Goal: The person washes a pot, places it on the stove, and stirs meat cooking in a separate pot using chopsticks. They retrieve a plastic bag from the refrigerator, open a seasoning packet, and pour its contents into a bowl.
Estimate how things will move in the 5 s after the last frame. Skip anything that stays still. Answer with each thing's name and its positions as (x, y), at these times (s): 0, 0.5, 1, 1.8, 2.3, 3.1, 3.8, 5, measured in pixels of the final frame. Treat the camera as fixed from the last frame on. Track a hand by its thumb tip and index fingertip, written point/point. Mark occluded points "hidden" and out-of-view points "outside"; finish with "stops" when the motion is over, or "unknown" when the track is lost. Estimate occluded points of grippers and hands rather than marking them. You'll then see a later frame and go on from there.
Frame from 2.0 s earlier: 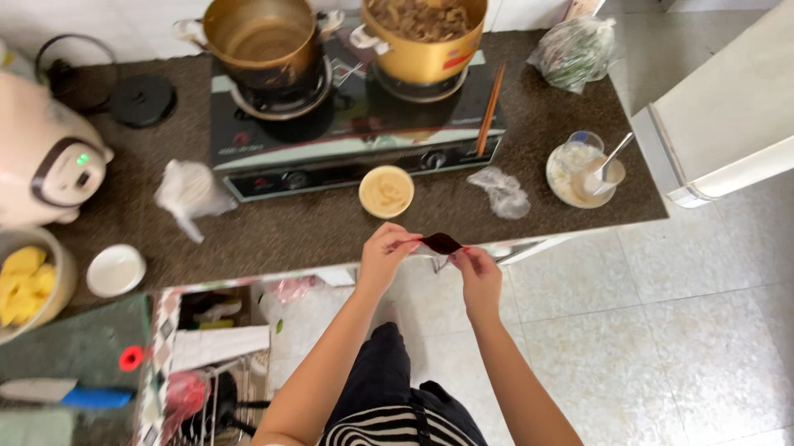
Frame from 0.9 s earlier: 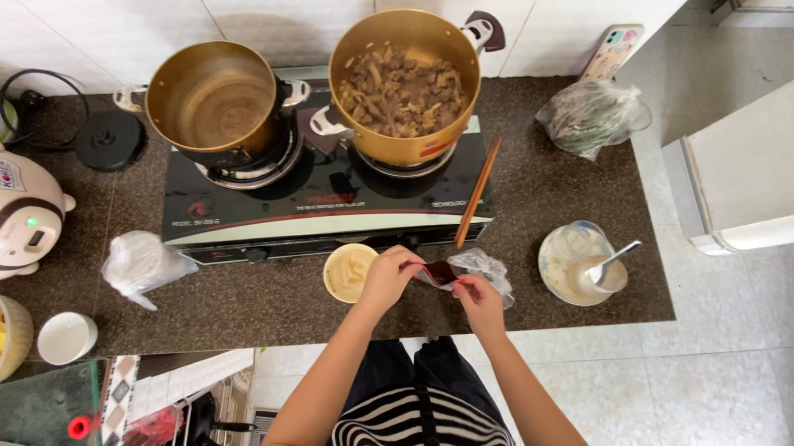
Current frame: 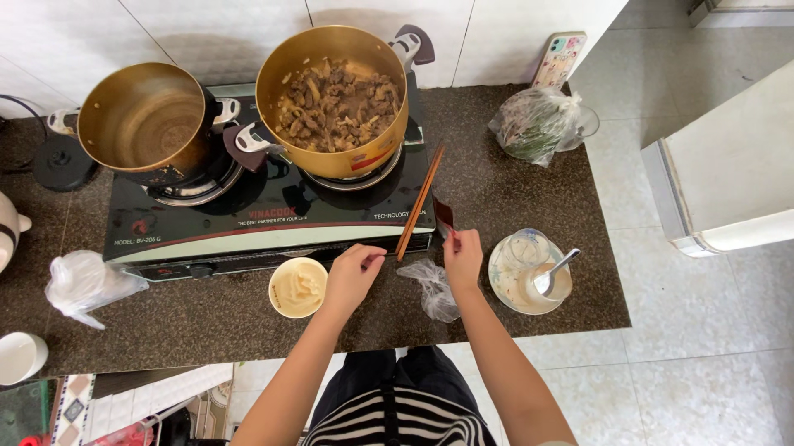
red and white seasoning packet: (443, 217) (440, 213) (448, 213) (478, 261) (477, 270) (499, 268) (504, 269) (508, 270)
left hand: (382, 259)/(383, 251) (380, 263)/(382, 257) (383, 264)/(386, 258) (462, 276)/(463, 239) (470, 277)/(470, 244) (489, 274)/(488, 243) (491, 266)/(492, 243) (490, 253)/(488, 250)
right hand: (448, 234)/(454, 238) (444, 232)/(450, 231) (453, 229)/(459, 227) (485, 282)/(492, 277) (483, 292)/(491, 288) (511, 295)/(512, 292) (511, 291)/(511, 289) (522, 290)/(520, 290)

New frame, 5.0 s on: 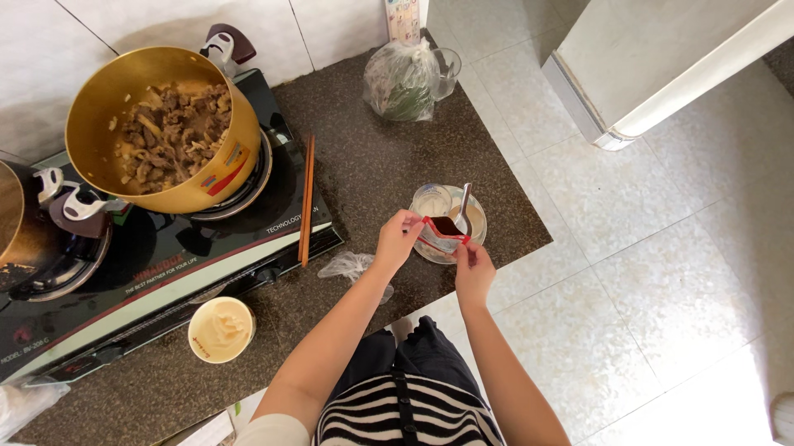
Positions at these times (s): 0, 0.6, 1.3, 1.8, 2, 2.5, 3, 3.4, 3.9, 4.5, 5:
red and white seasoning packet: (443, 233) (441, 230) (441, 228) (441, 228) (440, 228) (439, 239) (438, 239) (380, 261) (297, 345) outside outside
left hand: (421, 224)/(419, 222) (421, 223)/(416, 219) (421, 225)/(417, 217) (416, 222)/(416, 212) (417, 223)/(418, 209) (419, 228)/(423, 224) (414, 249)/(414, 234) (378, 280)/(371, 261) (299, 367)/(286, 354) outside outside
right hand: (461, 246)/(461, 246) (457, 247)/(461, 245) (457, 246)/(468, 242) (458, 245)/(467, 237) (459, 245)/(467, 236) (457, 247)/(457, 242) (459, 242)/(459, 240) (408, 253)/(407, 249) (320, 354)/(307, 341) outside outside

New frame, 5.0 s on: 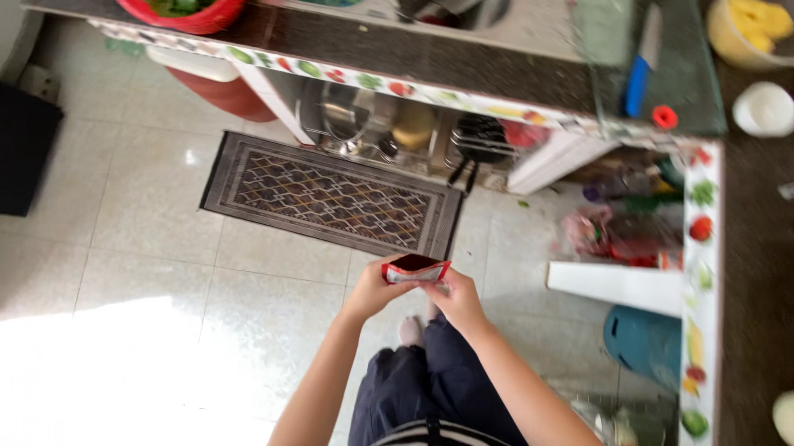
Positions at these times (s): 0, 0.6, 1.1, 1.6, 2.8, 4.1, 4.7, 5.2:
red and white seasoning packet: (416, 269) (350, 222) (347, 208) (345, 207) (348, 209) (354, 208) (356, 208) (368, 204)
glass pot lid with steel rim: (387, 147) (387, 147) (387, 147) (387, 147) (387, 147) (395, 165) (386, 167) (387, 164)
left hand: (418, 285)/(417, 262) (356, 228)/(352, 218) (352, 214)/(350, 210) (350, 213)/(348, 210) (352, 215)/(350, 210) (357, 215)/(355, 210) (359, 214)/(357, 209) (368, 211)/(367, 206)
right hand: (421, 284)/(422, 270) (400, 234)/(398, 233) (409, 178)/(406, 180) (411, 186)/(410, 187) (422, 174)/(424, 178) (436, 171)/(437, 176) (419, 170)/(424, 175) (416, 165)/(422, 166)

